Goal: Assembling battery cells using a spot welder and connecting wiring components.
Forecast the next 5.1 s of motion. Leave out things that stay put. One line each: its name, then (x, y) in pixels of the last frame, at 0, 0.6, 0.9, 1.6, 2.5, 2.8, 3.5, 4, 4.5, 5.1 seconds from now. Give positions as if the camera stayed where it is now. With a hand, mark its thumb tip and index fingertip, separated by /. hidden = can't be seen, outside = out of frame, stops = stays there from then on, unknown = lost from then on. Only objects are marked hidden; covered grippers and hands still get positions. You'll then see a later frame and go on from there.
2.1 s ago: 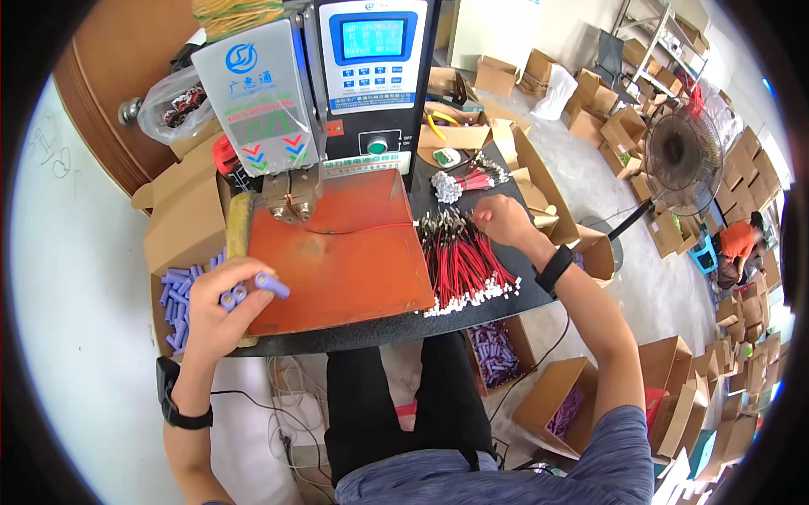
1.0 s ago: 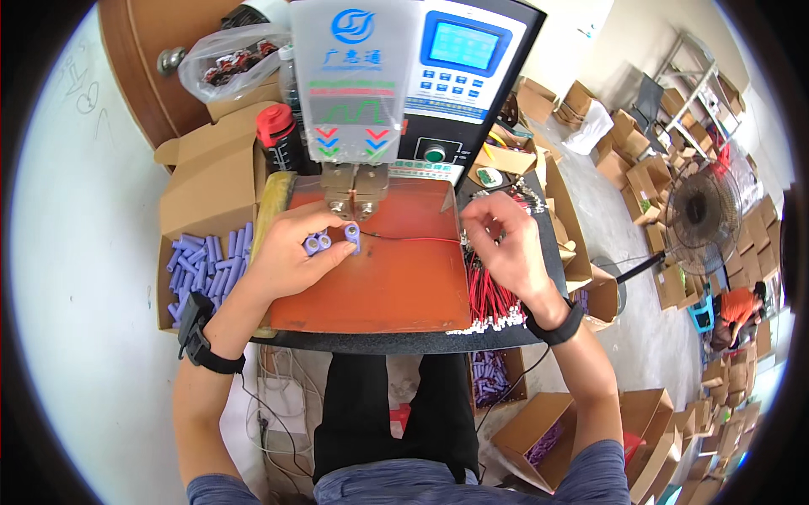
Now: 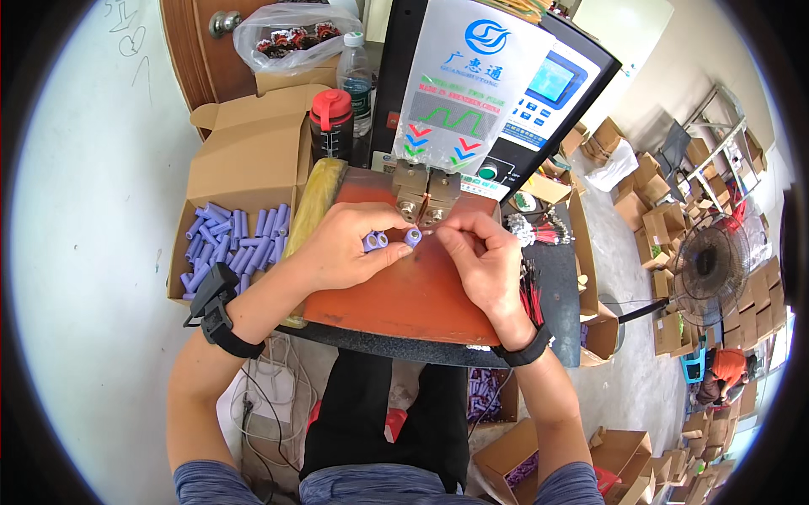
handful of purple battery cells: (374, 241) (376, 239) (375, 238) (374, 236) (362, 217) (375, 233) (380, 237) (381, 237) (376, 238) (368, 225)
purple battery cell: (413, 237) (414, 236) (413, 236) (410, 235) (388, 231) (408, 229) (412, 230) (412, 230) (408, 230) (554, 365)
red and black wire lead: (431, 231) (428, 231) (427, 232) (424, 228) (440, 225) (441, 223) (426, 232) (425, 230) (423, 230) (579, 356)
right hand: (443, 233)/(445, 230) (433, 237)/(438, 233) (431, 236)/(437, 231) (429, 233)/(436, 231) (448, 229)/(451, 223) (448, 229)/(448, 218) (436, 241)/(440, 239) (433, 237)/(438, 238) (428, 238)/(434, 236) (573, 360)/(569, 357)

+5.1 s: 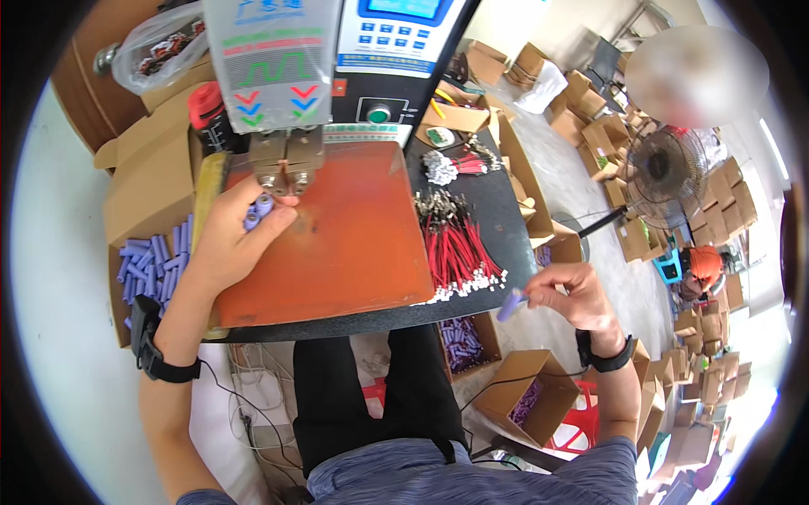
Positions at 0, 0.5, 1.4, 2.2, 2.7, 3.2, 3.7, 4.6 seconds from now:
handful of purple battery cells: (258, 211) (254, 216) (261, 215) (275, 221) (272, 221) (271, 220) (270, 219) (275, 226)
purple battery cell: hidden (269, 208) (286, 206) (307, 206) stops
red and black wire lead: hidden (480, 252) (501, 240) (348, 164) (325, 190) (325, 194) (323, 194) (322, 203)
left hand: (288, 212)/(285, 201) (295, 222)/(283, 208) (298, 229)/(293, 205) (305, 226)/(309, 202) (307, 223)/(304, 205) unknown
right hand: (531, 295)/(526, 293) (479, 250)/(488, 252) (492, 225)/(494, 227) (347, 179)/(345, 177) (334, 198)/(329, 189) (330, 202)/(326, 193) (327, 204)/(324, 192) (332, 194)/(330, 185)

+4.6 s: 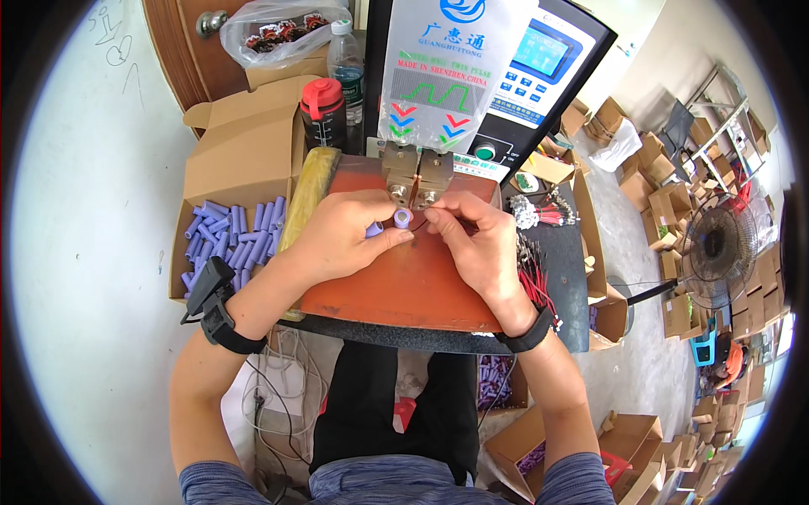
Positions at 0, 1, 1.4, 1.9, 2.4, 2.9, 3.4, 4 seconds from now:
handful of purple battery cells: (373, 230) (380, 228) (380, 226) (363, 235) (356, 221) (369, 227) stops
purple battery cell: (402, 218) (406, 217) (405, 216) (556, 315) hidden hidden hidden hidden
purple battery cell: hidden hidden hidden hidden (368, 225) (395, 227) (393, 224) (406, 221)
red and black wire lead: (422, 221) (422, 211) (422, 211) (578, 301) hidden hidden hidden hidden
red and black wire lead: hidden hidden hidden hidden (538, 283) (575, 258) (475, 196) (444, 200)
left hand: (403, 235)/(402, 219) (413, 233)/(402, 220) (412, 234)/(405, 217) (401, 256)/(367, 237) (397, 242)/(371, 221) (410, 252)/(401, 226) (401, 231)/(399, 216) (409, 237)/(403, 219)
right hand: (433, 215)/(432, 206) (427, 217)/(434, 213) (427, 217)/(433, 212) (574, 302)/(573, 301) (542, 295)/(544, 290) (570, 271)/(567, 265) (473, 218)/(473, 207) (440, 206)/(439, 195)

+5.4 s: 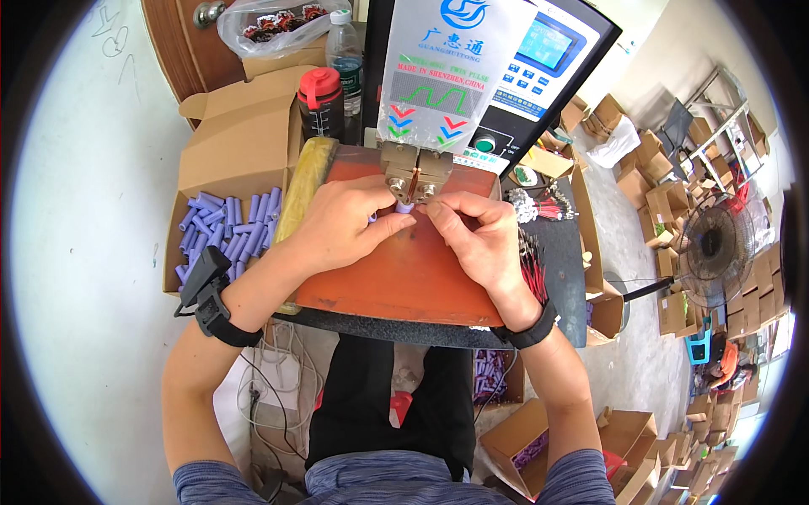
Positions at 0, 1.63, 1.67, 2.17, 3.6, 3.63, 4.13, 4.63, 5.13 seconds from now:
handful of purple battery cells: (372, 218) hidden hidden (365, 218) (370, 199) (372, 200) (394, 212) (404, 209) (403, 207)
red and black wire lead: hidden hidden hidden hidden (548, 301) (549, 300) (531, 229) (428, 201) (431, 199)
right hand: (433, 210)/(426, 206) (425, 211)/(437, 208) (425, 211)/(436, 208) (423, 211)/(433, 207) (552, 291)/(555, 295) (553, 292)/(555, 293) (545, 239)/(538, 234) (433, 202)/(430, 199) (437, 204)/(435, 197)

